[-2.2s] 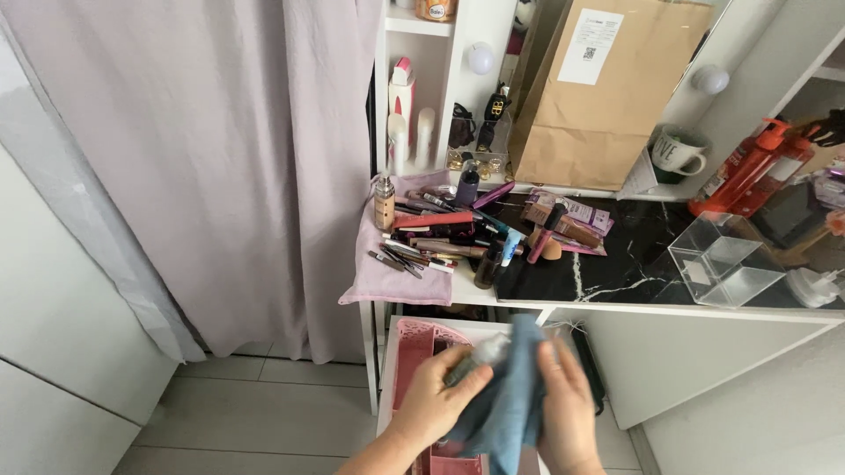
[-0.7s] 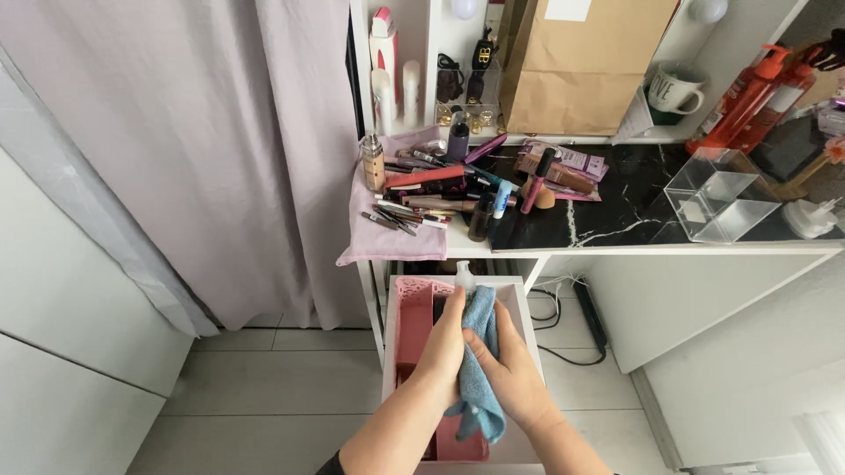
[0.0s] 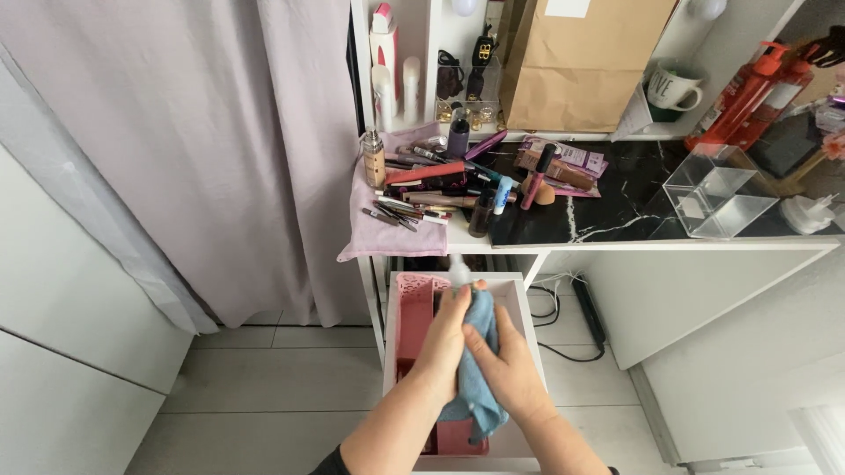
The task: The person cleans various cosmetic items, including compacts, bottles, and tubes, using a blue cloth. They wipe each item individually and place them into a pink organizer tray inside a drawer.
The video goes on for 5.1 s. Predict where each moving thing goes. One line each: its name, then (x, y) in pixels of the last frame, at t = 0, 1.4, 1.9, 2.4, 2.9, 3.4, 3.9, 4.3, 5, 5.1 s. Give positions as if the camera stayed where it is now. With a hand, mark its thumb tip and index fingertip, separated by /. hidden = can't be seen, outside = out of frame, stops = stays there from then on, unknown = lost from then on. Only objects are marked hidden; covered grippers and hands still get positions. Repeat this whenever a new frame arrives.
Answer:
blue cloth: (481, 363) (507, 325) (520, 319) (515, 328) (530, 314) (551, 327) (534, 377) (562, 376) (557, 365) (557, 366)
clear bottle with frosted cap: (461, 281) (476, 277) (494, 291) (487, 302) (489, 274) (471, 319) (458, 338) (452, 342) (449, 357) (450, 358)
small grey bottle with black cap: hidden (462, 383) (462, 383) (462, 383) (462, 383) (462, 383) (462, 383) (461, 382) (463, 364) (464, 364)
left hand: (462, 288)/(478, 286) (481, 271)/(483, 272) (511, 303)/(505, 281) (503, 314)/(502, 299) (490, 264)/(502, 279) (482, 330)/(479, 306) (466, 353)/(460, 333) (457, 361)/(453, 341) (443, 372)/(448, 353) (443, 373)/(449, 354)
right hand: (464, 328)/(474, 306) (512, 277)/(524, 272) (526, 265)/(525, 263) (532, 267)/(522, 274) (561, 262)/(549, 264) (569, 276)/(580, 276) (512, 318)/(523, 322) (480, 391)/(481, 375) (472, 371)/(472, 356) (466, 374)/(469, 358)

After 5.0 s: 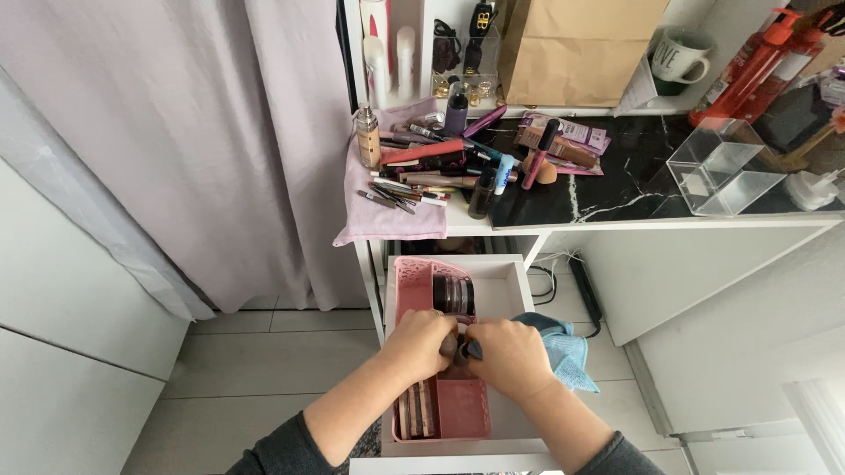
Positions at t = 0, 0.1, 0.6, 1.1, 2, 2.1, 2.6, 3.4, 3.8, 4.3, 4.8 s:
blue cloth: (560, 351) (560, 351) (559, 354) (535, 383) (532, 312) (531, 319) (532, 329) (501, 303) (501, 334) (499, 330) (495, 322)
amber bottle with black cap: (482, 194) (482, 194) (482, 194) (482, 194) (482, 194) (482, 194) (476, 187) (467, 260) (461, 304) (463, 307) (466, 297)
left hand: (443, 360)/(448, 341) (443, 361)/(449, 342) (441, 363)/(449, 340) (445, 371)/(451, 339) (541, 282)/(546, 269) (536, 281)/(546, 268) (498, 210)/(476, 183) (487, 297)/(491, 277) (495, 322)/(483, 285) (492, 331)/(493, 289) (473, 286)/(471, 284)
right hand: (472, 359)/(472, 343) (467, 362)/(470, 345) (457, 363)/(468, 346) (492, 337)/(491, 314) (554, 308)/(524, 271) (544, 302)/(515, 275) (558, 289)/(552, 278) (485, 276)/(498, 255) (490, 306)/(484, 276) (491, 307)/(485, 284) (495, 274)/(491, 281)

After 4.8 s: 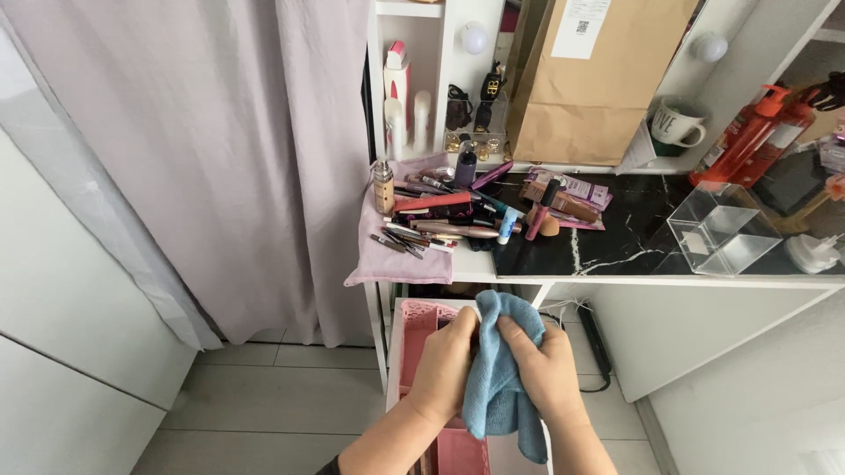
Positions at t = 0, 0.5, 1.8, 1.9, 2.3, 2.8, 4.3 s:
blue cloth: (502, 369) (510, 366) (513, 346) (541, 335) (573, 332) (572, 331) (580, 421)
amber bottle with black cap: (474, 343) (478, 341) (478, 303) (472, 296) (476, 349) (471, 369) (475, 387)
left hand: (481, 332)/(479, 330) (502, 368)/(503, 333) (473, 295)/(491, 294) (479, 297)/(484, 297) (492, 373)/(486, 346) (476, 390)/(474, 373) (474, 411)/(478, 386)
right hand: (502, 322)/(498, 328) (508, 337)/(504, 320) (517, 321)/(522, 310) (556, 309)/(560, 304) (597, 305)/(600, 298) (594, 304)/(597, 299) (486, 428)/(490, 414)

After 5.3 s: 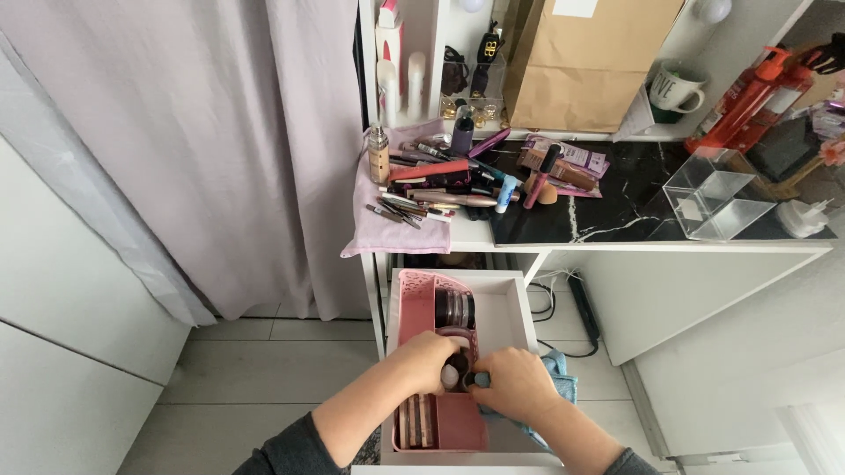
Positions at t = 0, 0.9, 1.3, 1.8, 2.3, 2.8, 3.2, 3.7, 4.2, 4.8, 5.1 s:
blue cloth: (556, 383) (527, 422) (524, 423) (522, 430) (540, 388) (557, 365) (564, 290) (520, 321) (568, 320) (562, 322) (559, 325)
small light blue tube: (506, 194) (506, 194) (506, 194) (506, 194) (506, 194) (503, 196) (511, 240) (493, 292) (478, 334) hidden hidden
left hand: (439, 394)/(466, 347) (429, 375)/(431, 360) (430, 374)/(431, 366) (431, 378)/(431, 370) (491, 212)/(488, 206) (510, 205)/(496, 194) (512, 251)/(508, 242) (506, 306)/(506, 294) (483, 343)/(483, 335) (471, 355)/(476, 349) (471, 354)/(473, 350)
right hand: (473, 392)/(475, 380) (478, 404)/(468, 375) (477, 408)/(467, 366) (475, 413)/(467, 371) (515, 333)/(516, 315) (573, 299)/(564, 298) (623, 254)/(607, 242) (517, 284)/(526, 265) (601, 280)/(609, 272) (589, 282)/(598, 273) (585, 282)/(594, 274)

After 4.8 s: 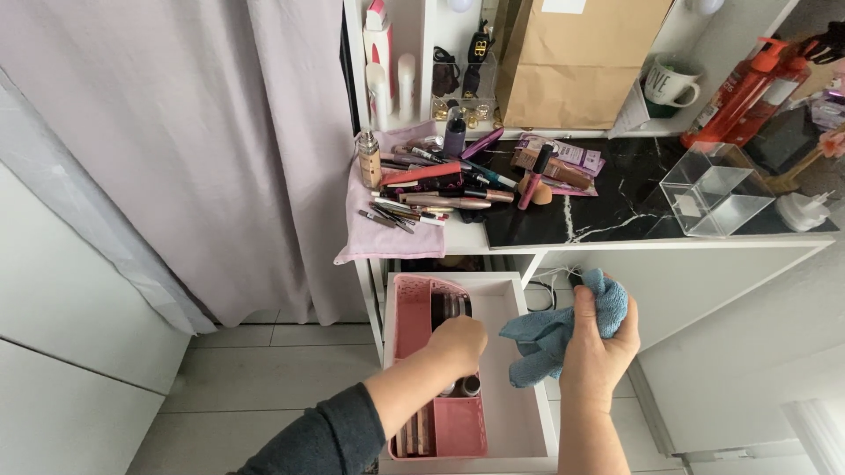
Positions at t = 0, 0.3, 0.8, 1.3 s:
left hand: (468, 362)/(474, 356) (468, 362)/(471, 358) (475, 368)/(466, 359) (442, 295)/(440, 296)
right hand: (583, 288)/(593, 278) (579, 289)/(589, 280) (575, 290)/(584, 282) (561, 293)/(570, 283)

